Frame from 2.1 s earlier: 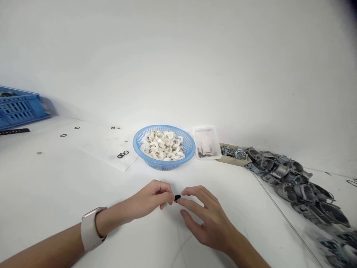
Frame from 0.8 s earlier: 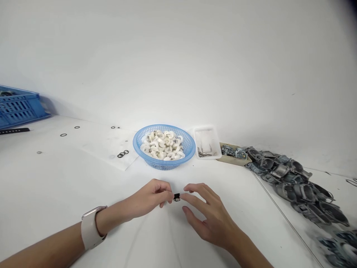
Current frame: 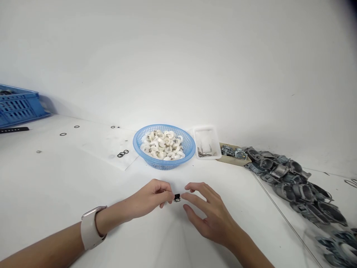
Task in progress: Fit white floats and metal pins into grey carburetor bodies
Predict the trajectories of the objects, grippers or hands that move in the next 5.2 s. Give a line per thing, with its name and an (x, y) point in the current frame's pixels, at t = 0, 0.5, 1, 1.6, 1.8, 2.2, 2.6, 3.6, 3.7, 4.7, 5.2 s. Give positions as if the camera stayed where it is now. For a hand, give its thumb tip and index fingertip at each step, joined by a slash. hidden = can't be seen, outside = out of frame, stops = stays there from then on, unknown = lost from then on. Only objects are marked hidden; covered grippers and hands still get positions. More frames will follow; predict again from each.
small black plastic part: (177, 197) (177, 196) (177, 197) (177, 198) (178, 200) stops
left hand: (173, 195)/(171, 205) (173, 197)/(170, 206) (174, 199)/(171, 207) (173, 200)/(170, 209) (174, 203)/(169, 211) (174, 204)/(171, 212) (174, 206)/(172, 213) (174, 204)/(172, 216) stops
right hand: (189, 205)/(180, 199) (188, 206)/(180, 200) (187, 208)/(178, 203) (186, 207)/(179, 203) (185, 206)/(181, 206) (185, 204)/(185, 208) (184, 207)/(184, 209) (186, 209)/(186, 220) (186, 209)/(186, 221) (185, 207)/(183, 207) (187, 205)/(184, 211)

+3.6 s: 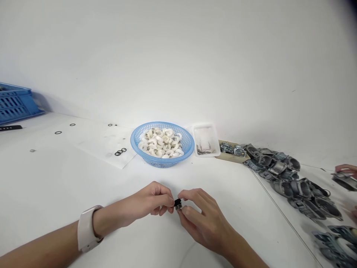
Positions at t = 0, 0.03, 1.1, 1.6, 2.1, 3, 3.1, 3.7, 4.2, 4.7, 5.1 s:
small black plastic part: (178, 204) (178, 204) (178, 202) (178, 201) (175, 196) (174, 205) stops
grey carburetor body: hidden hidden hidden hidden hidden hidden (74, 147) (74, 147) (74, 147) (83, 126) (166, 184)
left hand: (173, 202)/(171, 214) (173, 202)/(171, 214) (175, 203)/(171, 214) (174, 202)/(171, 214) (170, 199)/(167, 204) (168, 203)/(165, 206) (169, 201)/(166, 202) (101, 149)/(102, 143) (90, 143)/(92, 136) (91, 122)/(81, 112) (154, 166)/(150, 154)
right hand: (185, 207)/(185, 219) (185, 207)/(185, 219) (184, 205)/(182, 206) (186, 203)/(183, 209) (187, 203)/(183, 201) (186, 203)/(193, 215) (186, 202)/(192, 214) (187, 201)/(192, 213) (189, 198)/(192, 208) (187, 200)/(191, 210) (183, 224)/(200, 194)

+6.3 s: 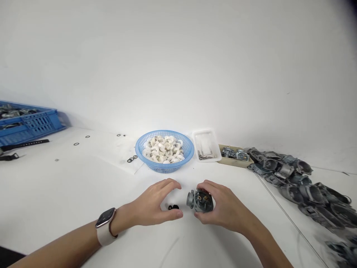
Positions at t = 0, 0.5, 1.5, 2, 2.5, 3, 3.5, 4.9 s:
grey carburetor body: (200, 201) (196, 205) (197, 210) (197, 210) (194, 210) (189, 213) (187, 215) (183, 216)
left hand: (181, 213)/(182, 190) (182, 221)/(182, 193) (179, 221)/(184, 201) (179, 222)/(185, 201) (183, 227)/(184, 202) (177, 231)/(176, 210) (176, 239)/(174, 208) (182, 229)/(181, 202)
right hand: (201, 211)/(201, 199) (195, 221)/(193, 195) (219, 204)/(201, 193) (213, 223)/(203, 207) (206, 228)/(207, 214) (201, 179)/(201, 182) (173, 141)/(170, 137) (192, 223)/(185, 202)

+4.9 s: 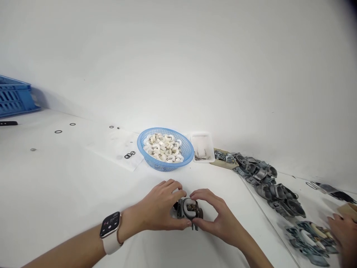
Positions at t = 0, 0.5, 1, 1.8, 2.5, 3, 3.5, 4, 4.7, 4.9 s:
thin metal pin: hidden hidden hidden (206, 200) (200, 200) (199, 201) (197, 200) stops
left hand: (188, 224)/(186, 199) (190, 218)/(189, 203) (193, 220)/(189, 203) (192, 219)/(189, 203) (187, 215)/(189, 203) stops
right hand: (196, 218)/(191, 200) (208, 159)/(207, 154) (193, 155)/(194, 151) (207, 197)/(206, 197) (200, 195)/(199, 188) (201, 197)/(198, 186) (198, 197)/(195, 184) (197, 195)/(194, 185) (197, 198)/(194, 188) (199, 204)/(194, 192)

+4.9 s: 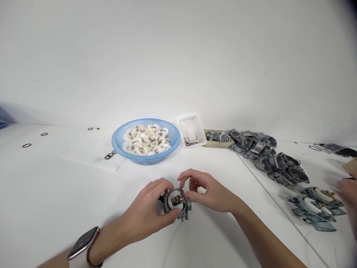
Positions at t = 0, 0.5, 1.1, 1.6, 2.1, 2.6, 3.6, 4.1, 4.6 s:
grey carburetor body: (177, 204) (177, 204) (177, 204) (177, 204) (177, 204) (175, 205) (353, 189) (347, 194) (340, 200)
left hand: (174, 209)/(173, 199) (174, 208)/(174, 195) (175, 207)/(174, 196) (174, 207)/(174, 194) (174, 207)/(175, 194) (162, 180)/(161, 184) (168, 199)/(166, 195) (169, 204)/(168, 198) (168, 198)/(167, 194)
right hand: (185, 195)/(178, 183) (189, 206)/(176, 190) (188, 205)/(176, 191) (188, 204)/(175, 189) (188, 205)/(175, 191) (183, 223)/(165, 186) outside unknown

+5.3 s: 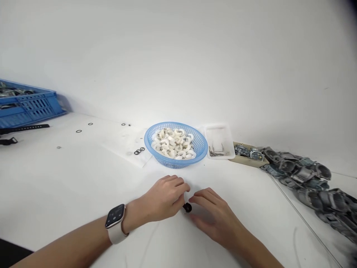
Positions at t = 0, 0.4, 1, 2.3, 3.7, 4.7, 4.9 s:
small black plastic part: (187, 207) (189, 208) (194, 200) (193, 198) (195, 199) stops
left hand: (181, 193)/(188, 196) (183, 202)/(193, 201) (188, 207)/(200, 193) (190, 202)/(190, 196) (192, 203)/(194, 199) (187, 207)/(195, 196) (190, 207)/(194, 198)
right hand: (195, 212)/(189, 204) (192, 210)/(184, 206) (198, 202)/(193, 197) (198, 201)/(195, 198) (199, 201)/(194, 197) (199, 201)/(194, 192) (199, 201)/(194, 193)

